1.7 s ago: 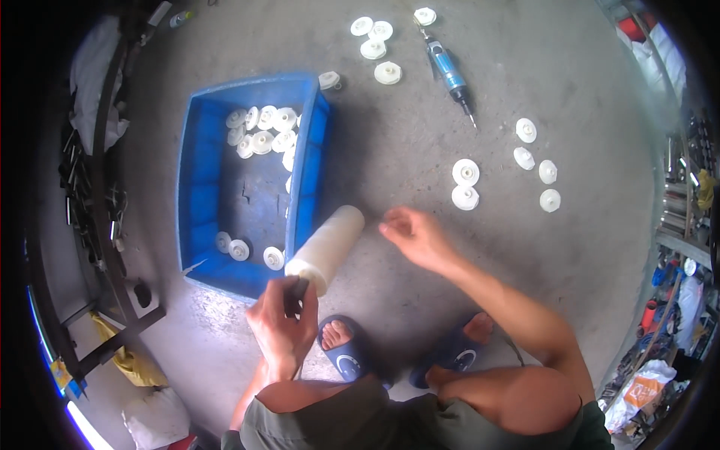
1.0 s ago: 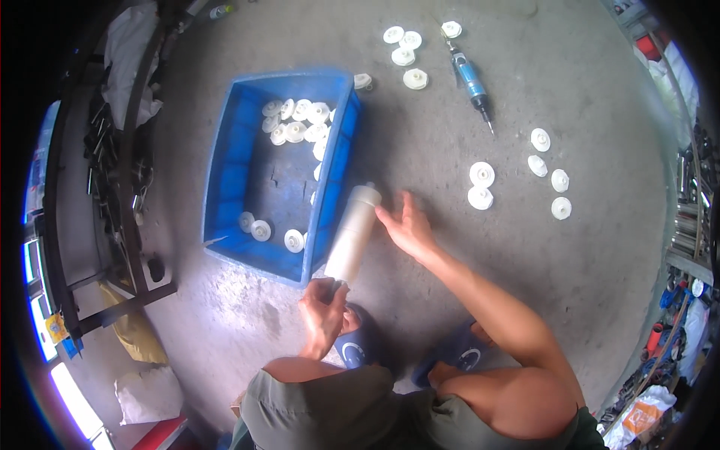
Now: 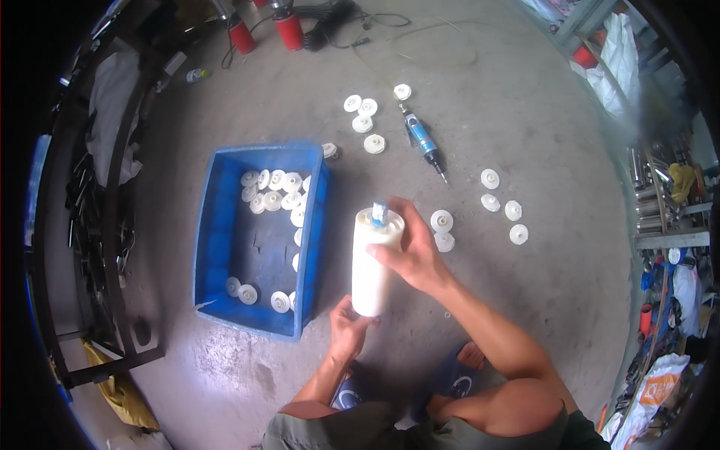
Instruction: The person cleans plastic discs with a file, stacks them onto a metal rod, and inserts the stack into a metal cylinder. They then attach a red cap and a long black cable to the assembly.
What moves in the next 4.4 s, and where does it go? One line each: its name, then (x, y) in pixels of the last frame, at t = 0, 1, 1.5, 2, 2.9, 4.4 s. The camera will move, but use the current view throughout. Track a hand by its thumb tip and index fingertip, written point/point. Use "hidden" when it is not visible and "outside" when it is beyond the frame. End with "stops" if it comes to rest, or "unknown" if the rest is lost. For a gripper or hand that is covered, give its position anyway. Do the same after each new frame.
white disc stack on metal shaft: (375, 261) (449, 231) (413, 242) (404, 247) (389, 255) (401, 256)
blue pneumatic screwdriver: (422, 138) (422, 138) (422, 138) (422, 138) (422, 138) (473, 155)
left hand: (374, 313)/(369, 299) (400, 288)/(389, 272) (364, 300)/(359, 290) (370, 300)/(366, 290) (396, 264)/(389, 248) (410, 262)/(401, 248)
right hand: (369, 247)/(380, 207) (509, 183)/(466, 171) (465, 201)/(434, 187) (395, 256)/(372, 281) (402, 246)/(399, 239) (462, 161)/(447, 137)

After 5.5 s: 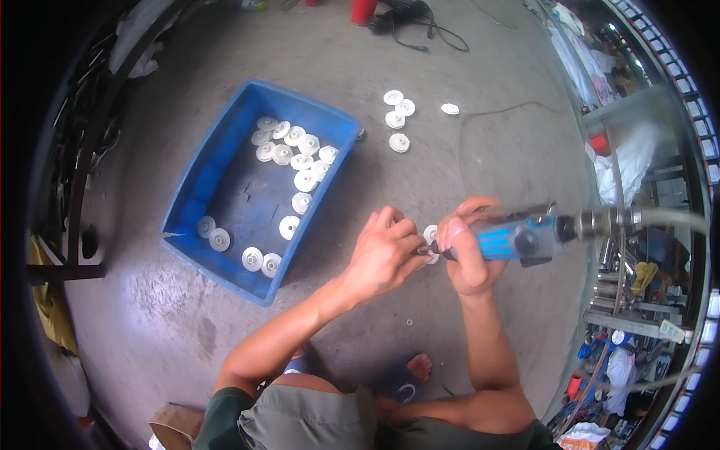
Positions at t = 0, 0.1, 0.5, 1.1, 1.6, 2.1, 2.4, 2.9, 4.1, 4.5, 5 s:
white disc stack on metal shaft: hidden hidden (371, 248) (375, 258) (377, 266) (436, 157) hidden hidden hidden hidden hidden
blue pneumatic screwdriver: (506, 242) (504, 229) (505, 236) (503, 225) (487, 203) hidden hidden hidden hidden hidden hidden
left hand: (425, 263)/(423, 246) (427, 263)/(425, 243) (432, 262)/(428, 248) (429, 259)/(427, 242) (370, 256)/(361, 248) (350, 138)/(339, 154) unknown
right hand: (451, 222)/(460, 207) (454, 216)/(464, 202) (457, 228)/(465, 209) (455, 214)/(463, 204) (468, 211)/(471, 209) (509, 191)/(495, 175) unknown

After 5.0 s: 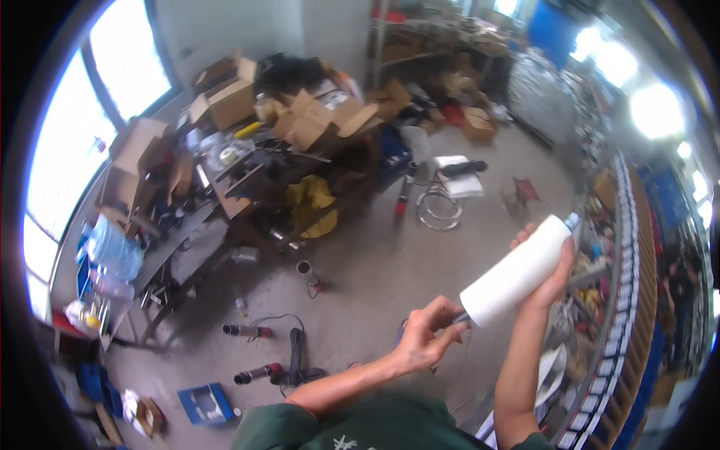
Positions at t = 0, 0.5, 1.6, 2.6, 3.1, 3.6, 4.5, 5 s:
white disc stack on metal shaft: (515, 272) (403, 155) (235, 142) (234, 173) (252, 197) (304, 285) (322, 292) (317, 293)
white cylindrical spacer: hidden (225, 153) (225, 153) (223, 135) (235, 188) (278, 299) (305, 299) (298, 296)
white plastic ring: hidden hidden hidden (216, 121) (231, 165) (246, 153) (304, 268) hidden
left hand: (462, 324)/(460, 316) (389, 211)/(380, 201) (251, 158)/(237, 168) (246, 165)/(226, 173) (261, 187)/(246, 197) (299, 282)/(299, 284) (317, 294)/(316, 290) (312, 296)/(310, 291)
right hand: (572, 241)/(542, 220) (428, 114)/(404, 118) (222, 137)/(222, 146) (230, 140)/(215, 147) (227, 163)/(231, 153) (243, 150)/(242, 149) (306, 265)/(301, 261) (304, 261)/(302, 259)

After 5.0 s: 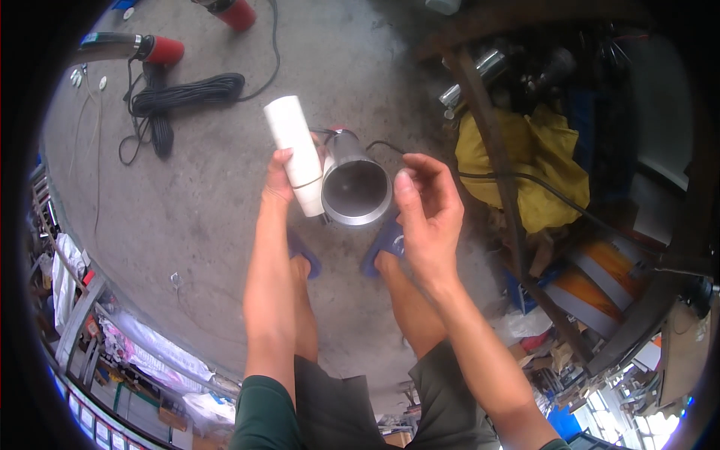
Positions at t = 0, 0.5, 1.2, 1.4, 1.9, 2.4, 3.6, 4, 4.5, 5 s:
white disc stack on metal shaft: (299, 160) (154, 332) (332, 195) hidden hidden hidden hidden hidden hidden hidden
white cylindrical spacer: (283, 111) (381, 378) (339, 239) (369, 195) (369, 195) (369, 195) (383, 196) (128, 171) hidden hidden
steel pump cylinder with red base and cable: (352, 177) (352, 177) (352, 177) (352, 177) (352, 177) (352, 177) (368, 171) (252, 155) hidden hidden
black threaded pump cap: hidden hidden (709, 288) (709, 288) (626, 402) (521, 401) (535, 409) outside hidden hidden
left hand: (288, 152)/(314, 136) (215, 386)/(158, 216) (368, 214)/(299, 150) (353, 247)/(276, 193) (357, 212)/(349, 172) (374, 196)/(347, 175) (350, 143)/(330, 134) (332, 146)/(308, 140) unknown
right hand: (392, 181)/(404, 162) (441, 248)/(439, 242) (674, 325)/(684, 319) unknown

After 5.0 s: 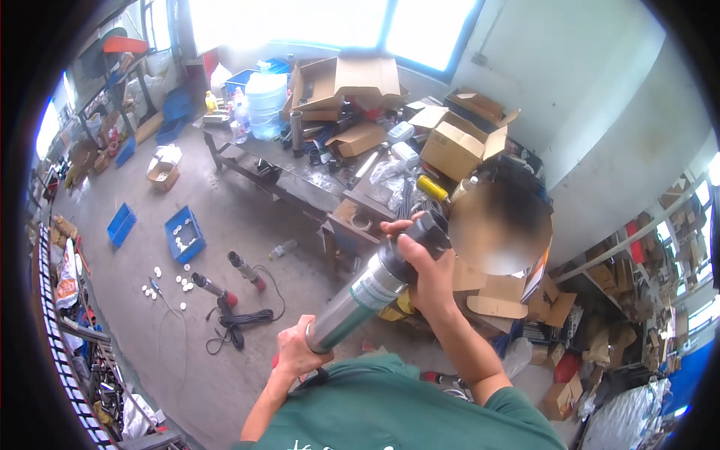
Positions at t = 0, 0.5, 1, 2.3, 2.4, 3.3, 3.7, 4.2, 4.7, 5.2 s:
steel pump cylinder with red base and cable: (343, 313) (371, 292) (378, 287) (405, 304) (379, 273) (403, 295) (345, 173) (369, 146) (373, 143) (362, 142)
black threaded pump cap: (417, 244) (444, 201) (479, 200) (542, 219) (451, 171) (500, 296) (435, 291) (382, 202) (376, 193) (371, 183)
long dark metal bar: hidden hidden hidden hidden hidden (423, 263) (423, 263) (423, 263) (411, 262) (412, 289)
left hand: (330, 349)/(316, 323) (357, 343)/(347, 314) (367, 340)/(353, 308) (380, 356)/(379, 319) (383, 330)/(371, 305) (365, 304)/(373, 278) (411, 156)/(404, 120) (395, 125)/(382, 112) (390, 125)/(381, 115) (383, 131)/(380, 117)
right hand: (399, 240)/(408, 221) (441, 198)/(436, 175) (477, 189)/(463, 179) (548, 228)/(517, 144) (478, 171)/(457, 150) (488, 304)/(502, 280) (417, 295)/(434, 265) (419, 296)/(432, 297) (403, 319)/(404, 335) (398, 358)/(397, 372)

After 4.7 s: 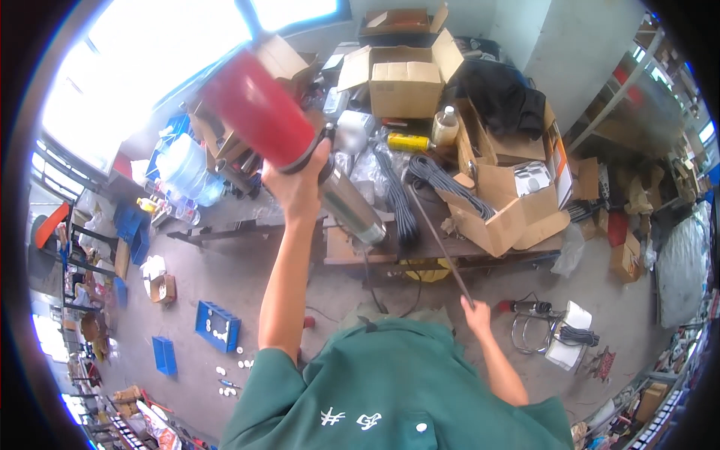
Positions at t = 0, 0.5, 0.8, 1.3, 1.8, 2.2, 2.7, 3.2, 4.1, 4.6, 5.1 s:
steel pump cylinder with red base and cable: (318, 172) (306, 186) (327, 196) (332, 197) (344, 200) (329, 210) (339, 199) (327, 215) (315, 202) (327, 208) (324, 196)
black threaded pump cap: (367, 246) (352, 241) (375, 241) hidden hidden hidden hidden hidden hidden hidden hidden
long dark metal bar: (440, 244) (459, 280) (475, 270) (443, 241) (384, 128) (361, 179) (381, 211) (353, 250) (405, 313) (458, 210) (418, 212)
left hand: (322, 142)/(301, 134) (320, 161)/(302, 143) (341, 178)/(317, 162) (338, 203)/(294, 168) (318, 137)/(266, 134) (238, 242)/(251, 246) (257, 134)/(264, 142) (267, 136)/(275, 144) (286, 143)/(267, 122) (303, 157)/(288, 129) (299, 169)/(278, 134)
right hand: (462, 299)/(470, 311) (477, 343)/(482, 356) (486, 343)/(491, 355) (508, 289)/(525, 298) (433, 74)/(445, 70) (424, 135)/(431, 125) (469, 265)/(493, 266) (422, 331)/(446, 340) (445, 407)/(458, 414) (551, 254)/(574, 250) (490, 250)/(517, 250)

